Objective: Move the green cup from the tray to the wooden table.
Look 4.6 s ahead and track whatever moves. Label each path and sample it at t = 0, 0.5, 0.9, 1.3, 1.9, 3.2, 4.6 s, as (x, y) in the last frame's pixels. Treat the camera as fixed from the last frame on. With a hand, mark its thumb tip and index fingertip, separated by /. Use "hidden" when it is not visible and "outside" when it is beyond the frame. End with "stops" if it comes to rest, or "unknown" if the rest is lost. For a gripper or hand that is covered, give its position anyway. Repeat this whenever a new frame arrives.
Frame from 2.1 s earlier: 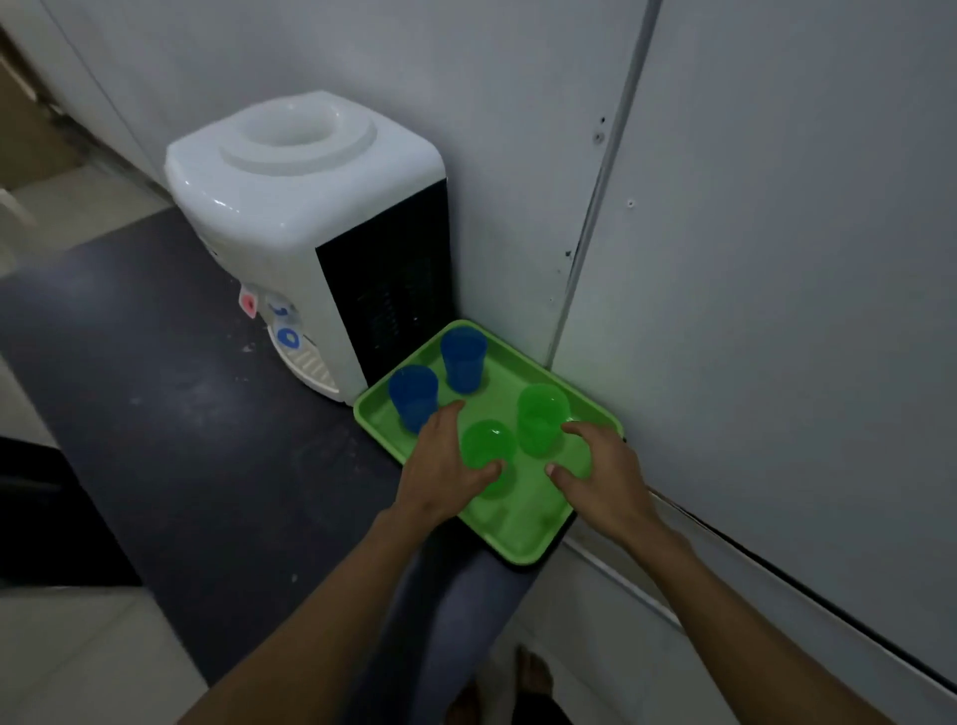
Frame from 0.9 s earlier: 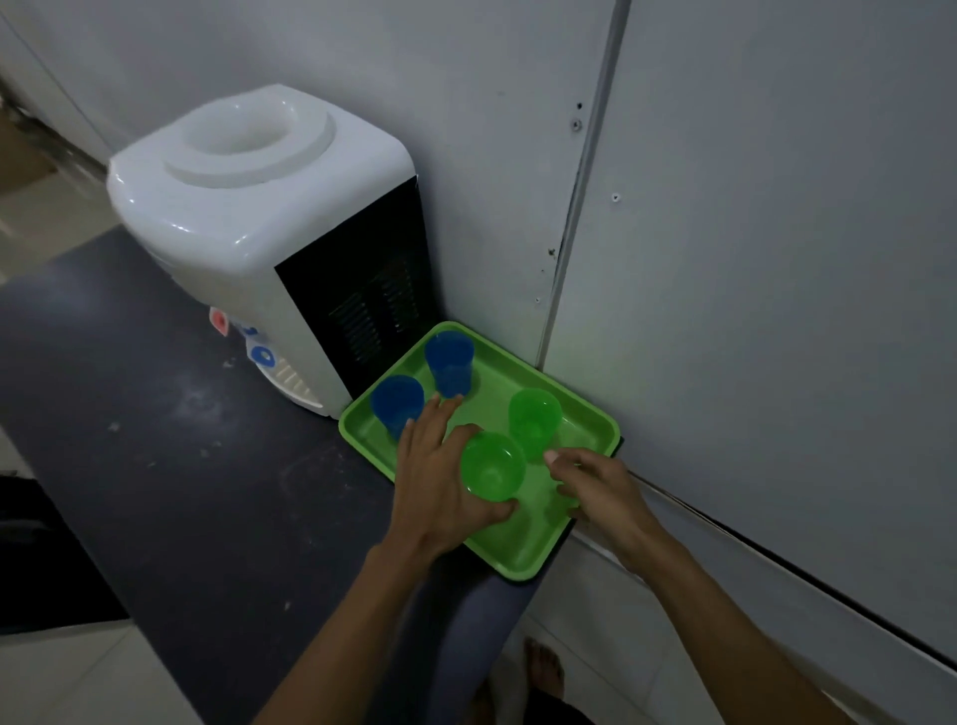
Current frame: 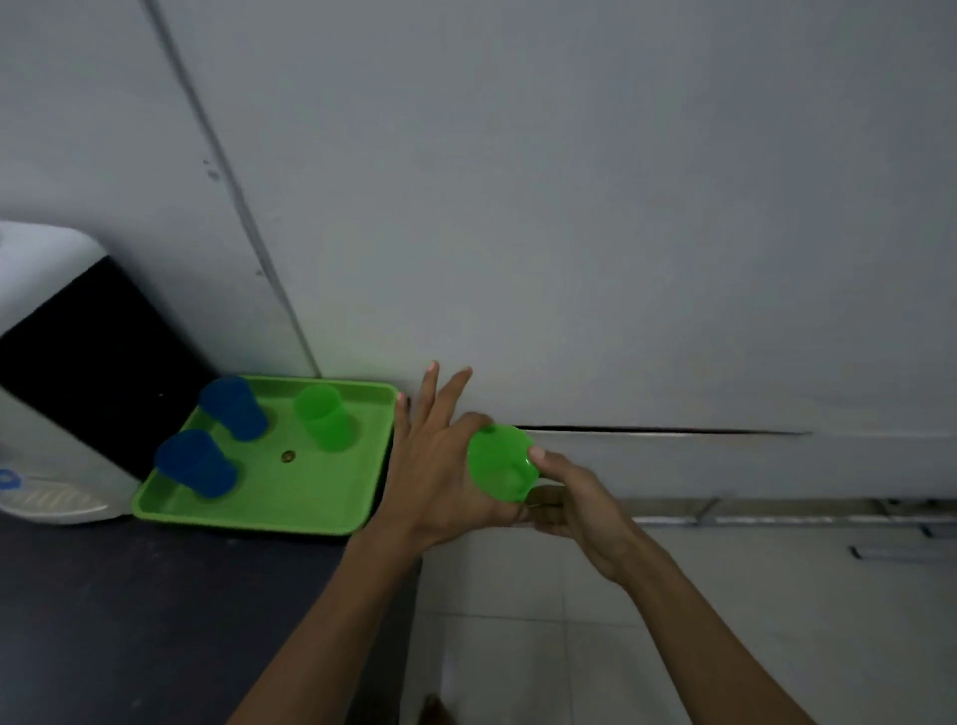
green plastic cup: (502, 462) outside outside outside hidden hidden hidden
left hand: (525, 511)/(494, 427) outside outside outside unknown
right hand: (525, 456)/(507, 471) outside outside unknown

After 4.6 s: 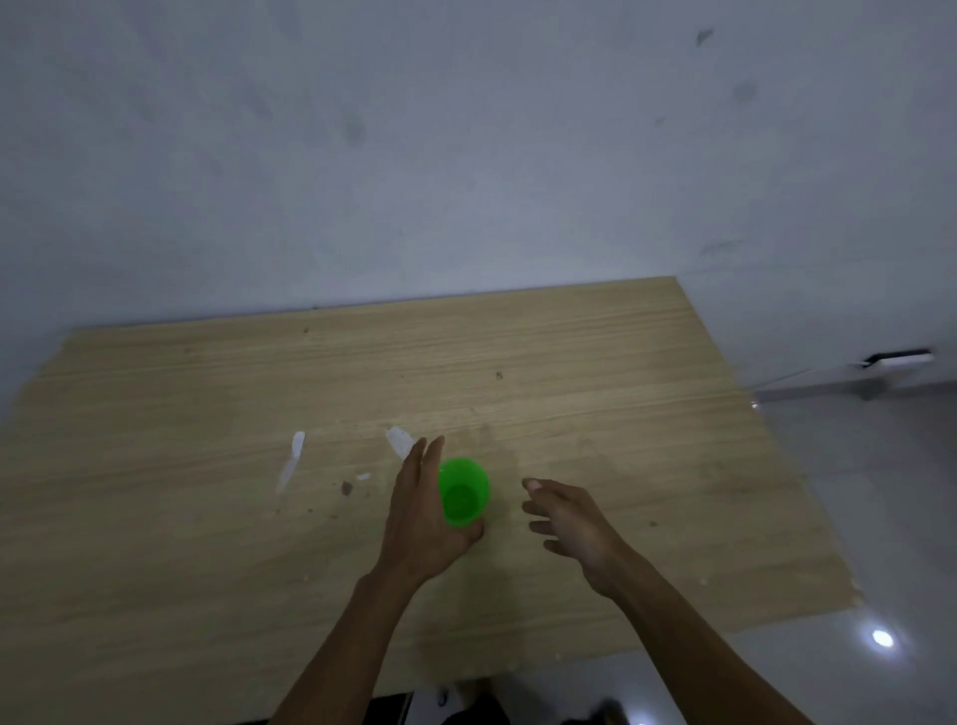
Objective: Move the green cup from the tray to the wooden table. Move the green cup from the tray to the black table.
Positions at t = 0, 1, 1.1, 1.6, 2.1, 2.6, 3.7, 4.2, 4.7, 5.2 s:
left hand: (487, 522)/(437, 435) outside outside outside unknown
right hand: (530, 482)/(524, 480) outside outside unknown

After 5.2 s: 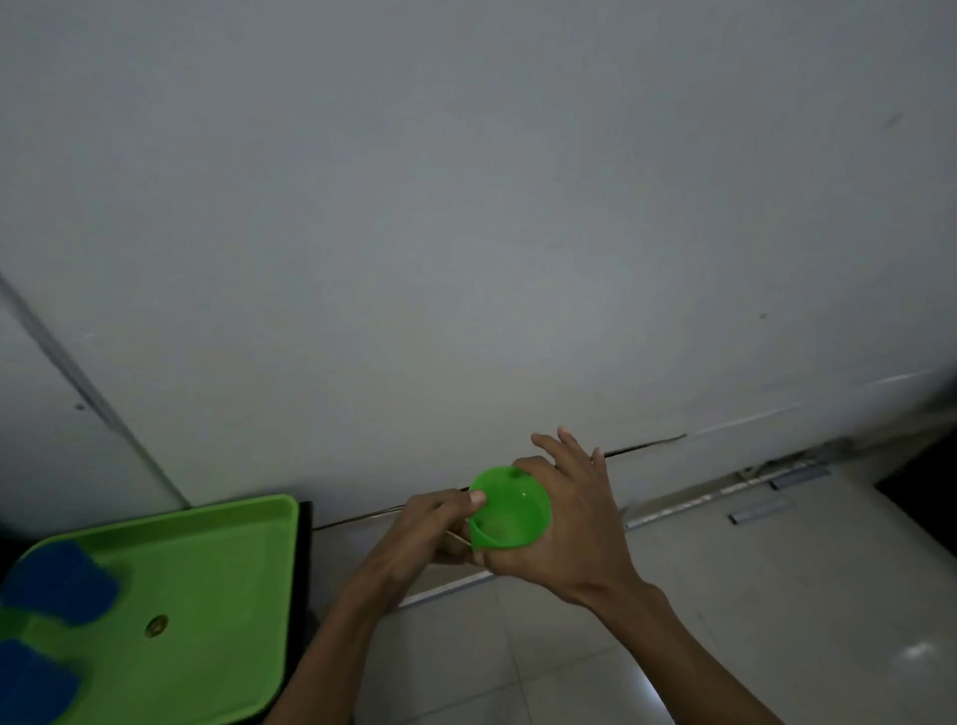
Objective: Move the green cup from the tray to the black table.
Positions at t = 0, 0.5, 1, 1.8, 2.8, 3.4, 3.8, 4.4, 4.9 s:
green plastic cup: (508, 508) (778, 507) outside outside outside outside outside outside outside
left hand: (484, 495)/(490, 520) (773, 485)/(748, 502) outside outside outside outside outside outside outside
right hand: (477, 558)/(505, 469) (762, 548)/(784, 466) outside outside outside outside outside outside outside

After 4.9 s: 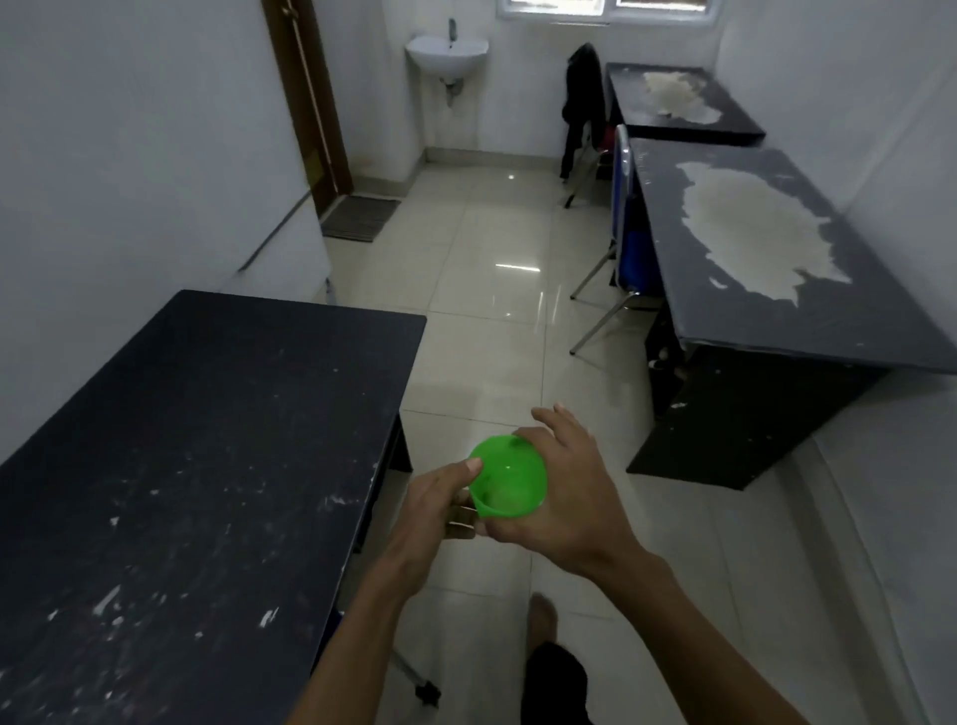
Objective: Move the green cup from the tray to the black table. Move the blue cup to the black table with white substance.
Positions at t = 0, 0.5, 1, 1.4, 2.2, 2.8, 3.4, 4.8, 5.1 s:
green plastic cup: (508, 477) (440, 338) (334, 325) (266, 356) (253, 418) (254, 424) (249, 410) hidden hidden
left hand: (478, 464)/(498, 477) (416, 329)/(432, 350) (311, 321)/(331, 342) (245, 359)/(266, 373) (218, 422)/(244, 423) (218, 427)/(245, 423) (200, 445)/(212, 453) unknown
right hand: (480, 529)/(511, 433) (431, 362)/(430, 312) (334, 347)/(317, 308) (270, 378)/(244, 345) (267, 437)/(229, 410) (270, 445)/(233, 415) (263, 436)/(212, 387) unknown

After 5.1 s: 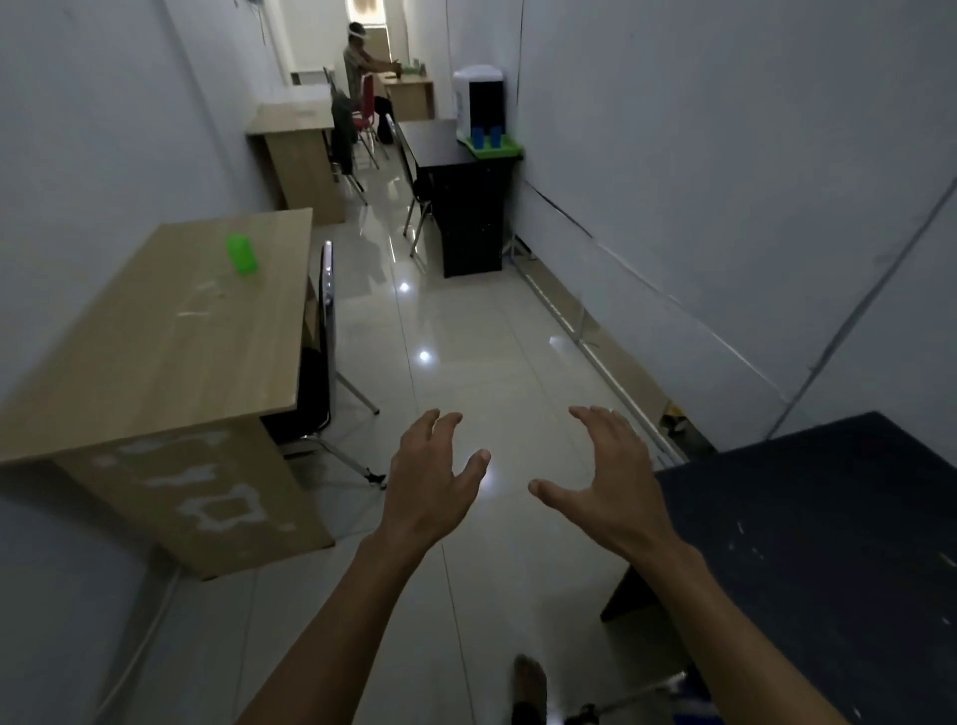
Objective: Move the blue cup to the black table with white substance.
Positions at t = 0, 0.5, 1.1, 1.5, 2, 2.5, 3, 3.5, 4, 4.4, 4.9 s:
left hand: (483, 449)/(456, 412) (471, 267)/(448, 250) (443, 183)/(427, 170) (449, 153)/(436, 140) (454, 123)/(443, 114) (448, 104)/(442, 98) (455, 100)/(450, 95) (463, 108)/(458, 105) (472, 119)/(468, 116) (481, 130)/(475, 127) (483, 134)/(477, 131)
right hand: (532, 482)/(574, 403) (517, 280)/(537, 242) (475, 189)/(486, 165) (479, 152)/(490, 134) (479, 120)/(485, 109) (467, 109)/(474, 94) (470, 105)/(476, 94) (473, 111)/(480, 104) (475, 126)/(483, 123) (482, 131)/(489, 129) (484, 136)/(489, 138)

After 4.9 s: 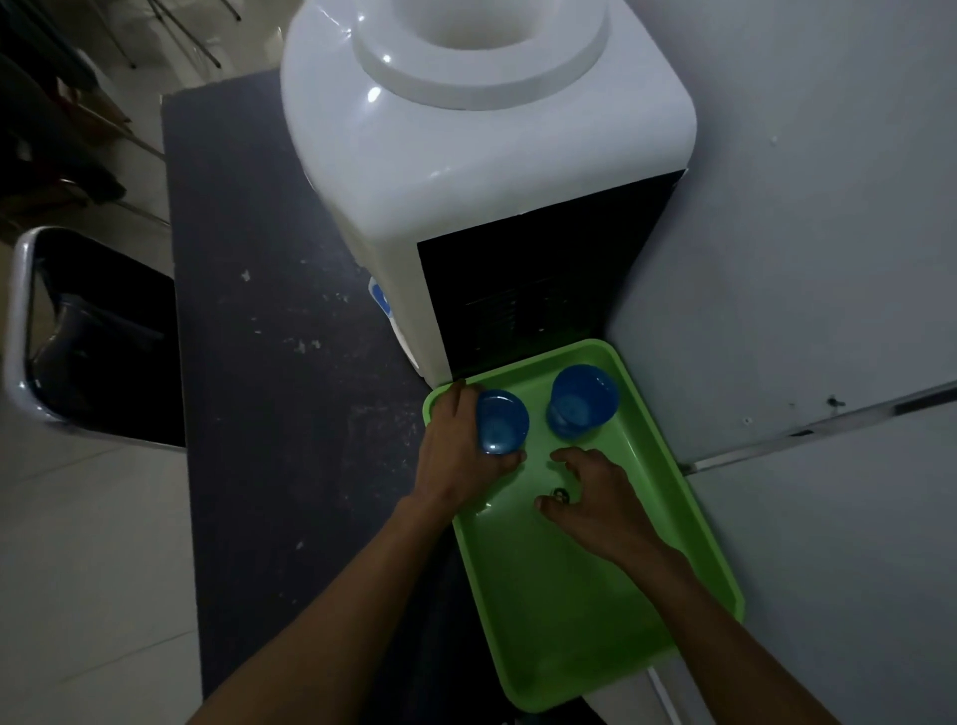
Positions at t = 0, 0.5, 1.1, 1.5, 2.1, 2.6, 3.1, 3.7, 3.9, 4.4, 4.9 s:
blue plastic cup: (499, 423) (500, 451) (522, 520) (597, 692) outside hidden hidden hidden hidden hidden hidden
left hand: (522, 458)/(484, 397) (534, 485)/(493, 421) (551, 601)/(527, 492) outside/(623, 665) outside unknown
right hand: (534, 498)/(550, 449) (561, 505)/(573, 469) (593, 552)/(573, 513) outside unknown

